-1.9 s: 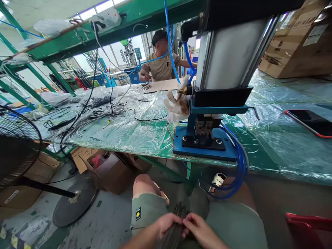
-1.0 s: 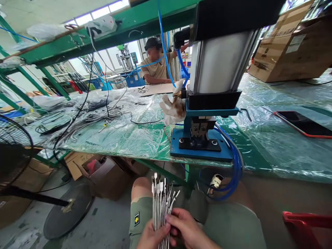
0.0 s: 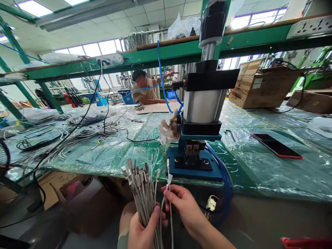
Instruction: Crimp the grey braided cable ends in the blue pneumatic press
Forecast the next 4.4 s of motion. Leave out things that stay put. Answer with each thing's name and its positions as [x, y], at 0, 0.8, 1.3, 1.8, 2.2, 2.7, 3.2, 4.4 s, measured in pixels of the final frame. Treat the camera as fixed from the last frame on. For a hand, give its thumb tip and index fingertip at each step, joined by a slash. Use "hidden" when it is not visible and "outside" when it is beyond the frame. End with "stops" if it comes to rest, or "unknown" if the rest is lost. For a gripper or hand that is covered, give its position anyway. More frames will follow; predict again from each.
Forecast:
bundle of grey braided cables: [147, 211] [148, 190] stops
grey braided cable with metal terminal: [171, 210] [217, 203] [194, 202] [185, 203] [180, 202] [185, 204] [185, 204] [200, 206]
left hand: [160, 205]/[159, 208] [155, 169]/[152, 174] [157, 170]/[153, 176] stops
right hand: [164, 189]/[162, 192] [219, 211]/[211, 209] [193, 175]/[189, 186] [190, 169]/[187, 174] [189, 164]/[187, 167] [190, 163]/[188, 169] [189, 163]/[188, 169] [192, 183]/[189, 197]

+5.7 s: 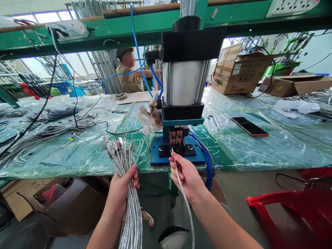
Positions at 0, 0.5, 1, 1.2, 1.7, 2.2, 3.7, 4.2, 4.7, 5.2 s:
grey braided cable with metal terminal: [185, 196] [184, 195] [184, 195] [184, 195] [185, 195] [185, 195] [174, 194] [176, 195] stops

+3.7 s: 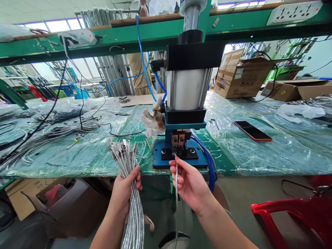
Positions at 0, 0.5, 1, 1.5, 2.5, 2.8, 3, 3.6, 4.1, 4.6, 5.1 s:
bundle of grey braided cables: [132, 190] [132, 189] [132, 190] [132, 189] [127, 212] [128, 212] [129, 210] [127, 190] stops
grey braided cable with metal terminal: [177, 197] [179, 198] [179, 197] [181, 196] [164, 220] [165, 223] [169, 228] [185, 198] [189, 199] stops
left hand: [140, 167]/[138, 173] [140, 167]/[138, 174] [140, 167]/[138, 174] [141, 166]/[138, 173] [144, 195]/[142, 193] [143, 195]/[142, 193] [144, 193]/[142, 190] [133, 166]/[131, 172] [134, 167]/[132, 173] stops
right hand: [176, 159]/[171, 163] [175, 154]/[172, 160] [175, 155]/[173, 161] [175, 154]/[173, 162] [153, 225]/[171, 237] [154, 231]/[172, 244] [164, 216]/outside [179, 168]/[172, 179] [177, 158]/[173, 167] stops

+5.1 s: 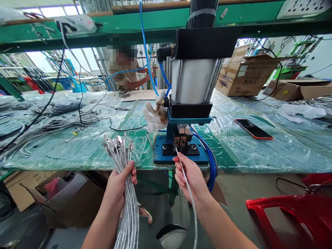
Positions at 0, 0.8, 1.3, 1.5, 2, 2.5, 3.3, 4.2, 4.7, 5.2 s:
bundle of grey braided cables: [127, 185] [128, 184] [128, 186] [128, 186] [128, 187] [128, 188] [147, 194] [126, 182] [127, 184] [128, 184]
grey braided cable with metal terminal: [190, 194] [193, 194] [178, 204] [178, 204] [178, 204] [158, 223] hidden hidden hidden hidden
grey braided cable with metal terminal: hidden hidden hidden hidden hidden hidden [157, 186] [186, 190] [178, 195] [175, 195]
left hand: [136, 162]/[134, 168] [136, 162]/[134, 168] [136, 162]/[134, 167] [135, 162]/[134, 167] [135, 162]/[134, 167] [135, 162]/[134, 168] [159, 189]/[161, 197] [131, 158]/[131, 163] [135, 158]/[135, 162] [135, 157]/[135, 163]
right hand: [178, 152]/[174, 160] [179, 155]/[176, 165] [175, 197]/[168, 217] [176, 199]/[168, 218] [176, 197]/[168, 219] [157, 218]/[159, 238] [159, 178]/[157, 186] [183, 163]/[179, 176] [180, 156]/[177, 163] [180, 155]/[176, 163]

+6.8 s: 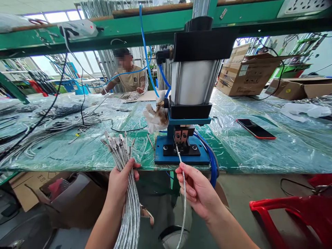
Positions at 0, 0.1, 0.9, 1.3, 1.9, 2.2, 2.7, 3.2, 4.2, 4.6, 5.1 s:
bundle of grey braided cables: [129, 184] [129, 184] [129, 184] [129, 184] [129, 184] [129, 184] [129, 184] [129, 187] [127, 187] [127, 182] [127, 193]
grey braided cable with metal terminal: [185, 195] [186, 196] [171, 195] [173, 196] [174, 197] [175, 196] [173, 197] [175, 197] [177, 194] [174, 183] [159, 210]
left hand: [135, 158]/[138, 165] [135, 158]/[138, 165] [135, 160]/[136, 163] [135, 160]/[136, 164] [135, 159]/[137, 164] [135, 159]/[136, 164] [135, 159]/[137, 164] [134, 158]/[138, 166] [133, 158]/[137, 164] [134, 158]/[137, 163] [137, 170]/[142, 174]
right hand: [181, 164]/[176, 173] [181, 164]/[177, 174] [177, 155]/[175, 161] [177, 155]/[176, 160] [176, 153]/[174, 160] [178, 154]/[173, 159] [179, 154]/[175, 160] [179, 157]/[172, 161] [176, 159]/[175, 165] [174, 174]/[167, 185] [156, 210]/[156, 230]

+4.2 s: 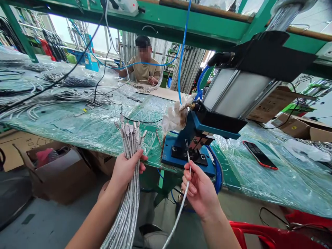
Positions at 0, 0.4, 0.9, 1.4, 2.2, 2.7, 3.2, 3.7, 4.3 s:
bundle of grey braided cables: [132, 176] [133, 171] [135, 182] [140, 189] [145, 190] [147, 189] [148, 189] stops
grey braided cable with metal terminal: [185, 197] [184, 186] [165, 208] [167, 220] [170, 217] [171, 217] [175, 222] [175, 220] [175, 216]
left hand: [144, 150]/[144, 156] [145, 149]/[144, 155] [149, 162]/[150, 167] [157, 177]/[155, 176] [162, 175]/[159, 173] [165, 177]/[163, 172] [166, 176]/[162, 171] [163, 169]/[163, 171] [165, 173]/[164, 170]
right hand: [190, 162]/[186, 168] [186, 177]/[175, 186] [165, 208]/[157, 227] [167, 224]/[159, 238] [168, 216]/[167, 234] [166, 219]/[172, 232] [174, 210]/[161, 230] [174, 203]/[162, 228] [169, 214]/[174, 231]

